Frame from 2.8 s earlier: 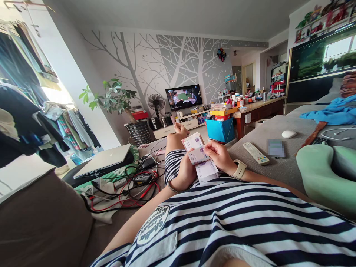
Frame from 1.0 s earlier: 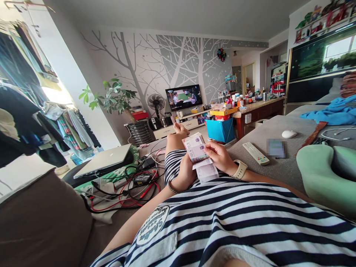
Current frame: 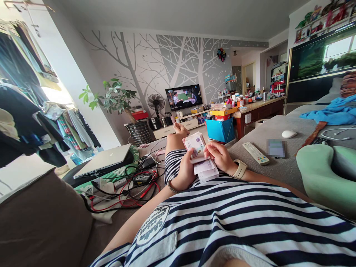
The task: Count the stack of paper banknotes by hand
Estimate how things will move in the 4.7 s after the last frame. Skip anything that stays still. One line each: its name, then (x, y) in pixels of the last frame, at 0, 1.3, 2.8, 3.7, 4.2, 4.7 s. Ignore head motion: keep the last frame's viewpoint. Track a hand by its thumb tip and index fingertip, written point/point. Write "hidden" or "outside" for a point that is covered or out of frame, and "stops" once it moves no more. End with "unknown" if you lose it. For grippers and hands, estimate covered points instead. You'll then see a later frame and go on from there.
right hand: (207, 145)/(206, 154) (205, 146)/(207, 152) (204, 144)/(210, 147) (204, 146)/(209, 151) stops

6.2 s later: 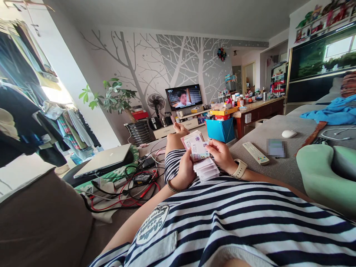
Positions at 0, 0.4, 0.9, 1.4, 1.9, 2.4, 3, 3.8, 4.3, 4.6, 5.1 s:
right hand: (204, 146)/(209, 151) (204, 146)/(207, 152) (205, 146)/(207, 152) (204, 146)/(208, 152) (205, 145)/(206, 153) (204, 144)/(209, 149) (205, 148)/(209, 151) (205, 148)/(207, 152) (205, 148)/(206, 151) (205, 145)/(207, 152) (202, 154)/(205, 143)

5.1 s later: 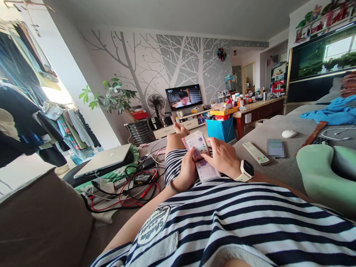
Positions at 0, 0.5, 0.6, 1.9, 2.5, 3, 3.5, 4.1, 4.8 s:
right hand: (203, 155)/(205, 144) (197, 154)/(201, 141) (196, 154)/(202, 142) (204, 145)/(207, 151) (206, 145)/(206, 151) (205, 145)/(206, 152) (207, 144)/(206, 148) (205, 143)/(211, 147) (207, 144)/(209, 150)

